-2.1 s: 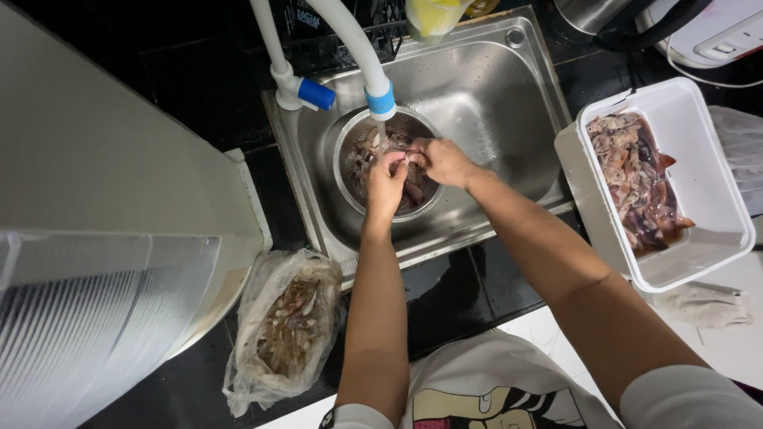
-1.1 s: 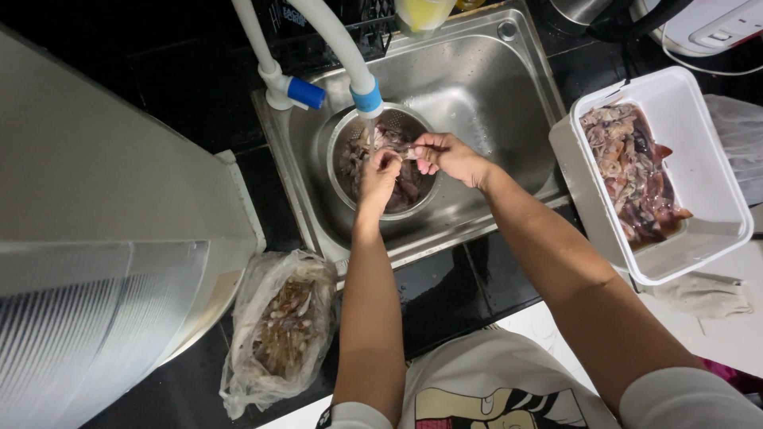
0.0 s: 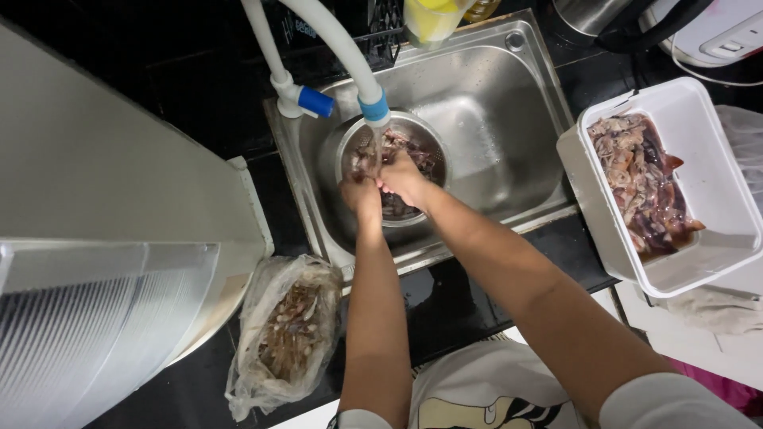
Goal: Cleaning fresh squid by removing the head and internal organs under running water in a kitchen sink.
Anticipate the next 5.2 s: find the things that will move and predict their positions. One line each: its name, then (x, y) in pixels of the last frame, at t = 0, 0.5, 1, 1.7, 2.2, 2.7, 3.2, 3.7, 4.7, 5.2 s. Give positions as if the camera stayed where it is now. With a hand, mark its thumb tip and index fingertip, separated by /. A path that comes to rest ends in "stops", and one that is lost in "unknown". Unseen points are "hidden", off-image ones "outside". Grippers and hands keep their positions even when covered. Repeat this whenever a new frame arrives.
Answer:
small pale squid head: (379, 179) (404, 161) (417, 163) (416, 160) (417, 164) (415, 158) (414, 156) (418, 153) (436, 159) (437, 167)
left hand: (369, 179)/(365, 173) (393, 159)/(396, 155) (407, 170)/(413, 159) (417, 167)/(414, 162) (416, 165)/(409, 163) (411, 158)/(403, 161) (404, 156)/(396, 156) (405, 155)/(402, 152) (425, 173)/(434, 163) (436, 176)/(433, 170)
right hand: (369, 173)/(370, 179) (406, 160)/(401, 151) (416, 156)/(410, 151) (420, 163)/(417, 153) (420, 167)/(418, 157) (419, 160)/(417, 152) (419, 156)/(418, 147) (423, 154)/(422, 145) (439, 158)/(432, 151) (439, 169)/(431, 160)

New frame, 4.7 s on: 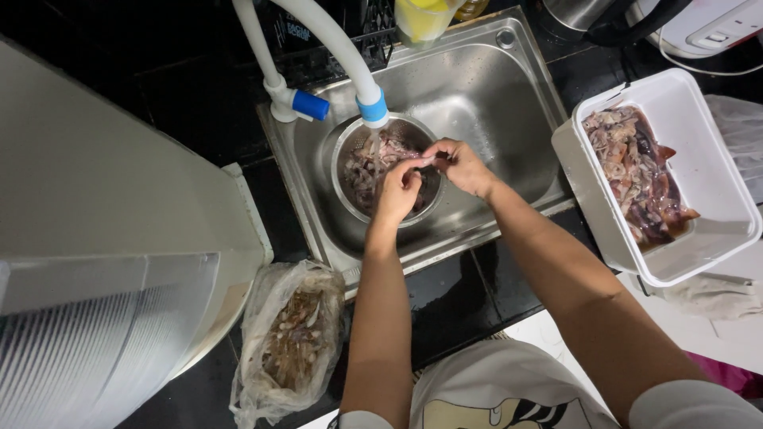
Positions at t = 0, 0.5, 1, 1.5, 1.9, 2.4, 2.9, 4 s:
small pale squid head: (427, 161) (428, 168) (430, 168) (425, 159) (427, 159) (418, 162) (407, 161) (411, 159)
left hand: (417, 175)/(425, 165) (428, 177)/(424, 172) (428, 176)/(424, 173) (416, 168)/(414, 160) (418, 162)/(414, 153) (416, 164)/(417, 161) (401, 163)/(404, 162) (408, 164)/(405, 153)
right hand: (430, 159)/(423, 153) (430, 170)/(422, 162) (432, 167)/(426, 159) (432, 161)/(427, 151) (431, 159)/(427, 149) (416, 164)/(413, 153) (404, 161)/(402, 150) (417, 154)/(410, 149)

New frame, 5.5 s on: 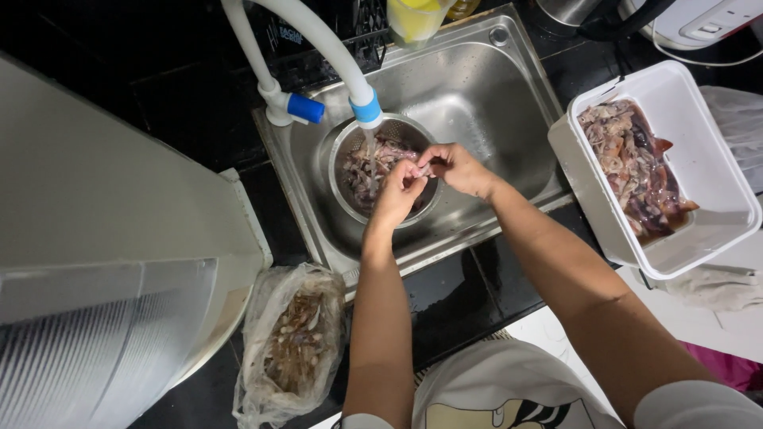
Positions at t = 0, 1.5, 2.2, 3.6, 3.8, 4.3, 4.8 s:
small pale squid head: (424, 170) (429, 158) (423, 161) (436, 162) (440, 161) (432, 161) (423, 167)
left hand: (424, 177)/(418, 173) (427, 165)/(429, 158) (424, 169)/(422, 163) (426, 171)/(422, 168) (433, 173)/(433, 161) (396, 156)/(395, 143) (380, 163)/(381, 155)
right hand: (428, 166)/(415, 165) (424, 157)/(420, 150) (426, 157)/(417, 154) (438, 160)/(439, 151) (439, 159)/(439, 150) (433, 160)/(438, 151) (420, 165)/(425, 156)

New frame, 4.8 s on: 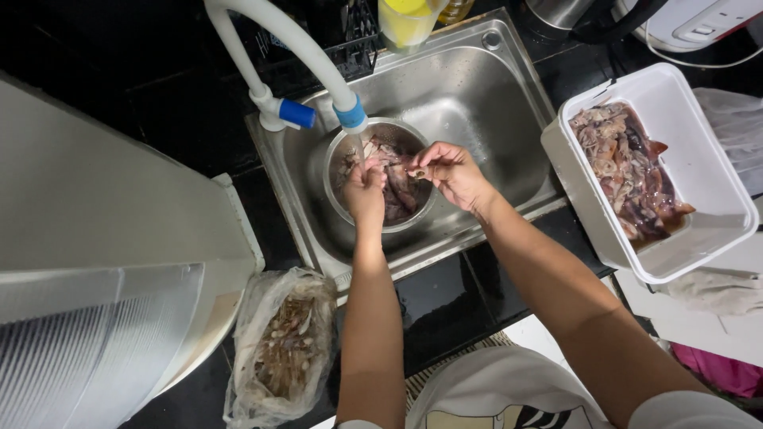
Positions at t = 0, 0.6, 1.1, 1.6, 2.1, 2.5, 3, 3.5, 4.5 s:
small pale squid head: (418, 173) (388, 170) (363, 177) (372, 174) (386, 169) (392, 164) (395, 161) (404, 157) (413, 159)
left hand: (377, 169)/(378, 161) (358, 176)/(363, 179) (350, 174)/(349, 167) (364, 177)/(358, 168) (365, 176)/(358, 165) (386, 169)/(384, 163) (391, 166)/(390, 168) (400, 165)/(399, 161) (379, 158)/(380, 156)
right hand: (416, 171)/(421, 162) (395, 170)/(395, 161) (367, 182)/(367, 163) (378, 173)/(377, 157) (383, 165)/(382, 152) (389, 164)/(388, 150) (394, 161)/(392, 147) (403, 158)/(397, 144) (413, 161)/(409, 145)

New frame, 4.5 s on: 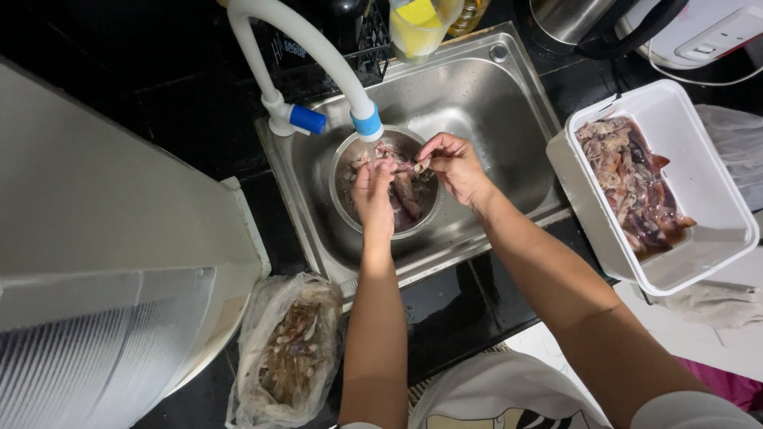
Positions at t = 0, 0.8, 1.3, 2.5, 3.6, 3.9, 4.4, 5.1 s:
small pale squid head: (421, 166) (367, 180) (378, 181) (386, 172) (406, 169) (388, 176) hidden hidden
left hand: (387, 164)/(388, 162) (358, 170)/(364, 166) (352, 173)/(359, 167) (376, 173)/(377, 172) (393, 169)/(395, 166) (355, 169)/(354, 164) (330, 181)/(317, 178) (377, 173)/(378, 178)
right hand: (421, 168)/(417, 152) (371, 188)/(371, 168) (381, 185)/(381, 171) (380, 171)/(379, 159) (411, 166)/(410, 157) (392, 175)/(388, 165) (369, 179)/(368, 174) (606, 164)/(603, 156)

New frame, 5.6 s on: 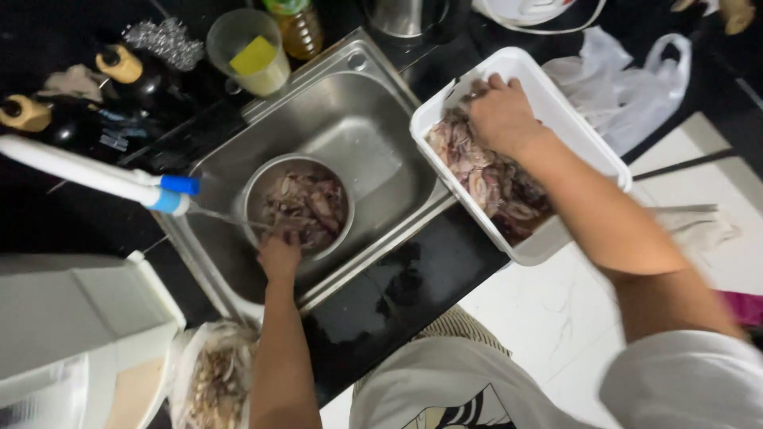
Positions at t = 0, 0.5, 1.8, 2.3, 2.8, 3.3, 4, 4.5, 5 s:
grayish squid piece: hidden hidden hidden (483, 113) (485, 101) (288, 187) hidden hidden hidden
left hand: (293, 231)/(289, 231) (286, 240)/(285, 242) (292, 246)/(293, 248) (272, 221)/(273, 220) (279, 219)/(278, 219) (270, 207)/(270, 199) (247, 209)/(256, 202) (281, 214)/(267, 204) (280, 218)/(273, 214)
right hand: (479, 123)/(468, 115) (300, 277)/(308, 283) (244, 319)/(267, 302) (488, 122)/(477, 115) (494, 110)/(494, 100) (294, 187)/(284, 177) (483, 94)/(470, 91) (480, 118)/(476, 106) (499, 129)/(486, 127)

